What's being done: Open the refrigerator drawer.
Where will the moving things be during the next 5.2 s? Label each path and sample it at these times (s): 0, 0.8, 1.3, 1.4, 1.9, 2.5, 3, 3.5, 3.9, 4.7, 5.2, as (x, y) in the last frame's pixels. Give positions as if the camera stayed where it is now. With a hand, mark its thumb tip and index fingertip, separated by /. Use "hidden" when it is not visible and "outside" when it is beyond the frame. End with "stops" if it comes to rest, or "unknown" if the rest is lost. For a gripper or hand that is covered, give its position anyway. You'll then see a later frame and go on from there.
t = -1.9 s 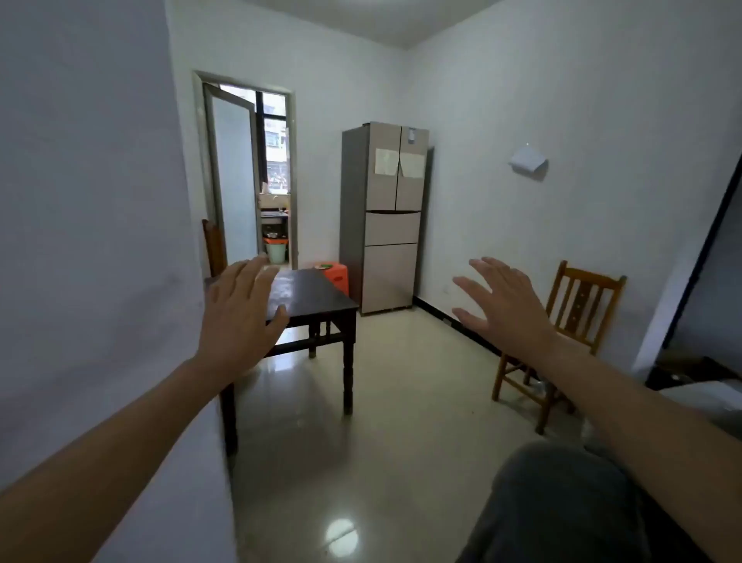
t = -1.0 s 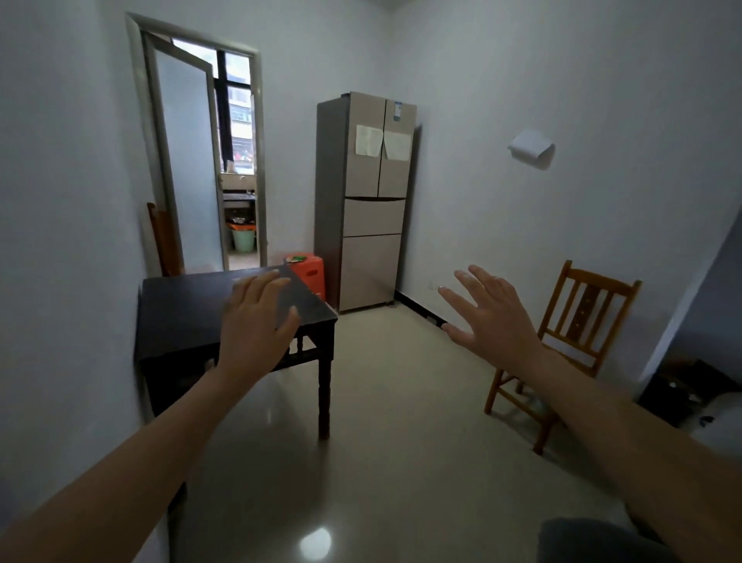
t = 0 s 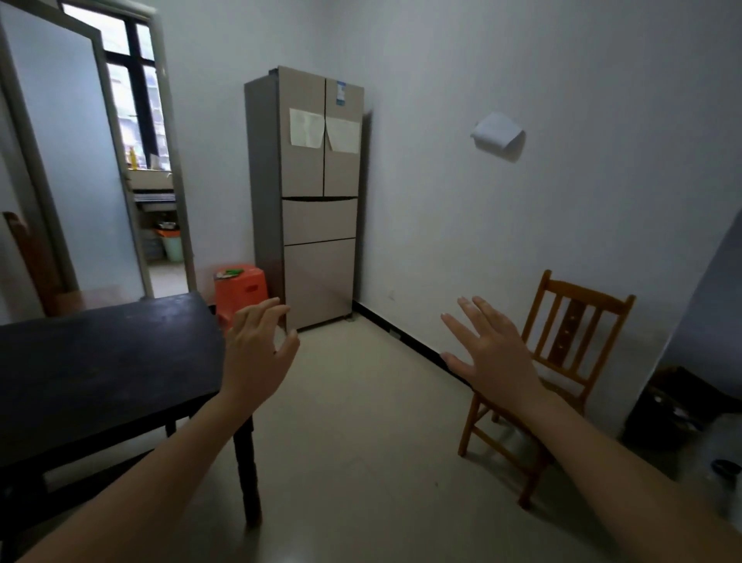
left hand: (296, 328)/(286, 312) (362, 252)/(353, 249) (418, 243)/(405, 242) (416, 245)/(405, 241) (373, 250)/(362, 250) (359, 232)/(352, 232) (346, 218)/(339, 220) (310, 217)/(306, 215) (296, 209)/(286, 203) (284, 211)/(276, 207) (282, 212)/(278, 210)
right hand: (444, 349)/(448, 320) (441, 263)/(448, 253) (480, 250)/(482, 242) (480, 249)/(480, 242) (432, 257)/(430, 244) (407, 235)/(408, 228) (383, 221)/(383, 221) (349, 225)/(347, 215) (330, 217)/(328, 206) (308, 220)/(305, 211) (294, 207)/(294, 200)

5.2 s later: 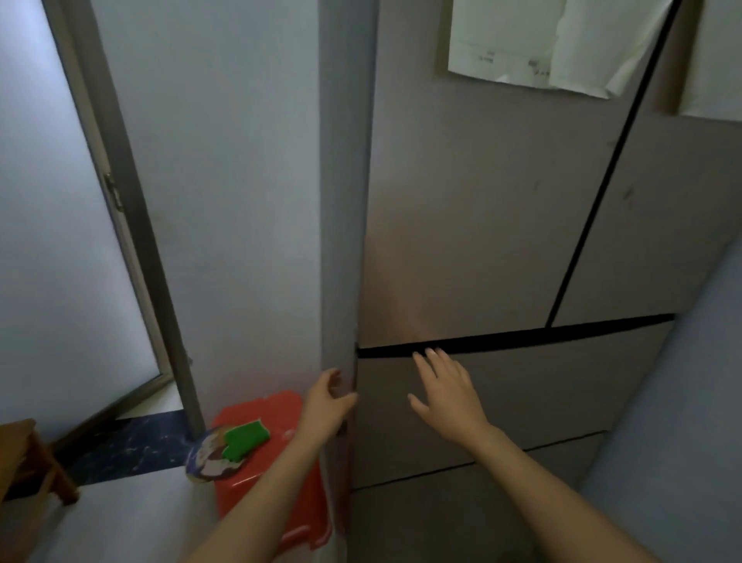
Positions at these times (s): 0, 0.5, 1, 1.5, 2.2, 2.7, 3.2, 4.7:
middle refrigerator door: (504, 400) (506, 400) (556, 415) (657, 561) (731, 530) (735, 497) (716, 482) (689, 445)
left hand: (352, 399)/(341, 373) (371, 402)/(359, 373) (421, 475)/(466, 432) outside outside outside outside (464, 495)/(432, 471)
right hand: (406, 386)/(413, 342) (418, 410)/(420, 357) (532, 512)/(503, 439) outside outside outside outside (592, 445)/(578, 409)

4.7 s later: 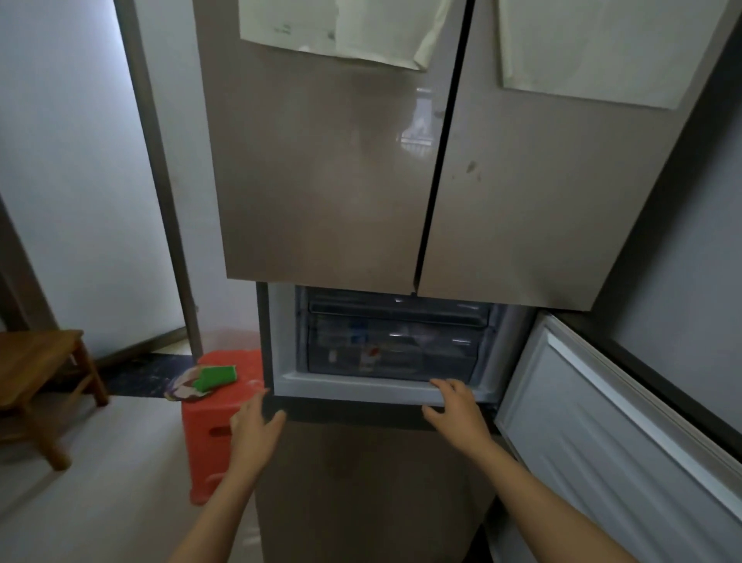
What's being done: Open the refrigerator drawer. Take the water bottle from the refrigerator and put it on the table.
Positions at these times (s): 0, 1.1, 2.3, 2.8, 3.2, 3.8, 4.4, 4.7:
clear plastic refrigerator drawer: (392, 347) (392, 344) (396, 385) (404, 429) (401, 431) (399, 430) stops
left hand: (283, 410)/(268, 389) (339, 329)/(340, 323) (328, 391)/(331, 385) (321, 441)/(322, 433) (318, 450)/(320, 441) (319, 443)/(328, 441) (324, 395)/(331, 390) (311, 397)/(312, 389)
right hand: (422, 404)/(430, 375) (438, 327)/(432, 329) (458, 403)/(461, 392) (474, 458)/(479, 445) (476, 462)/(478, 452) (476, 460)/(475, 451) (414, 387)/(408, 389) (348, 393)/(339, 369)

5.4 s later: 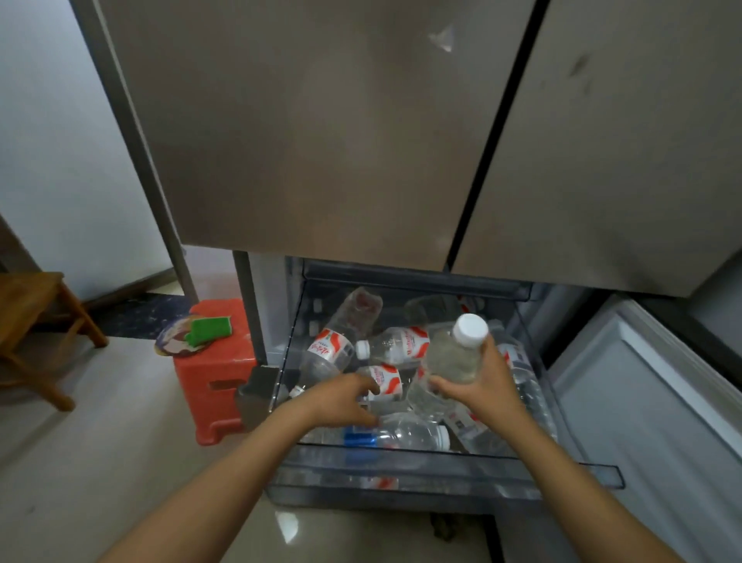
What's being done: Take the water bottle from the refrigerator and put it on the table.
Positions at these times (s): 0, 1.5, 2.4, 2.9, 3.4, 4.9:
red-label water bottle: (446, 369) (518, 399) (335, 306) (88, 421) outside hidden
blue-label water bottle: (377, 434) (350, 390) (124, 336) outside hidden hidden
left hand: (381, 417)/(384, 385) (376, 384)/(312, 337) (155, 298)/(51, 261) outside unknown
right hand: (424, 381)/(450, 329) (490, 399)/(528, 340) (308, 293)/(323, 190) (40, 430)/(7, 322) outside unknown

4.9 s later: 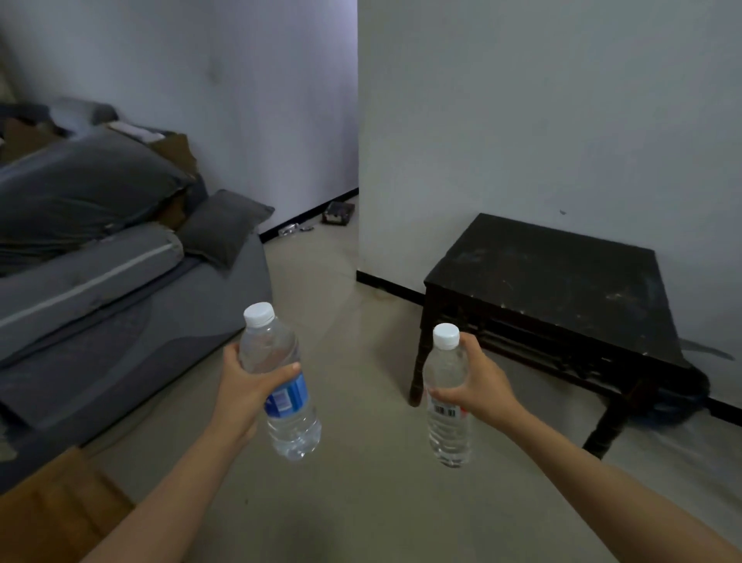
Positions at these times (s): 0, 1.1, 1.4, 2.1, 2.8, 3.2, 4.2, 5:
red-label water bottle: (448, 397) (346, 247) (371, 242) (410, 208) (448, 197) (492, 206) (534, 198) (533, 201)
blue-label water bottle: (279, 383) (273, 235) (308, 229) (359, 198) (411, 191) (456, 193) (513, 195) (512, 196)
left hand: (305, 368)/(270, 345) (278, 220)/(275, 217) (314, 220)/(308, 207) (368, 189)/(359, 183) (416, 186)/(414, 177) (461, 189)/(462, 180) (517, 193)/(515, 187) (504, 192)/(506, 186)
right hand: (426, 387)/(443, 335) (335, 235)/(354, 211) (358, 229)/(381, 210) (402, 197)/(420, 184) (443, 187)/(460, 178) (485, 196)/(508, 188) (527, 190)/(543, 187) (524, 189)/(545, 188)

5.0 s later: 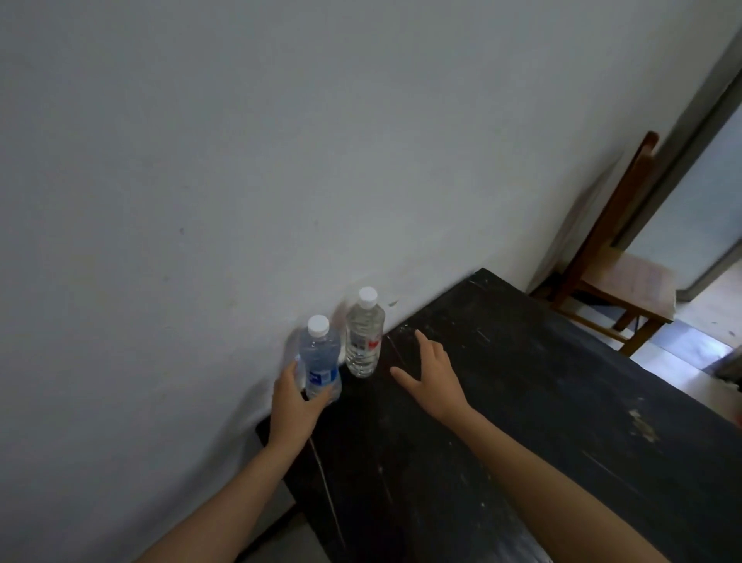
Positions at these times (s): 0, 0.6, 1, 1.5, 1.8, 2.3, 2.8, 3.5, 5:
left hand: (331, 389)/(301, 360) (336, 415)/(340, 395) (373, 560)/(391, 522) unknown
right hand: (390, 365)/(417, 325) (450, 480)/(502, 433) outside unknown

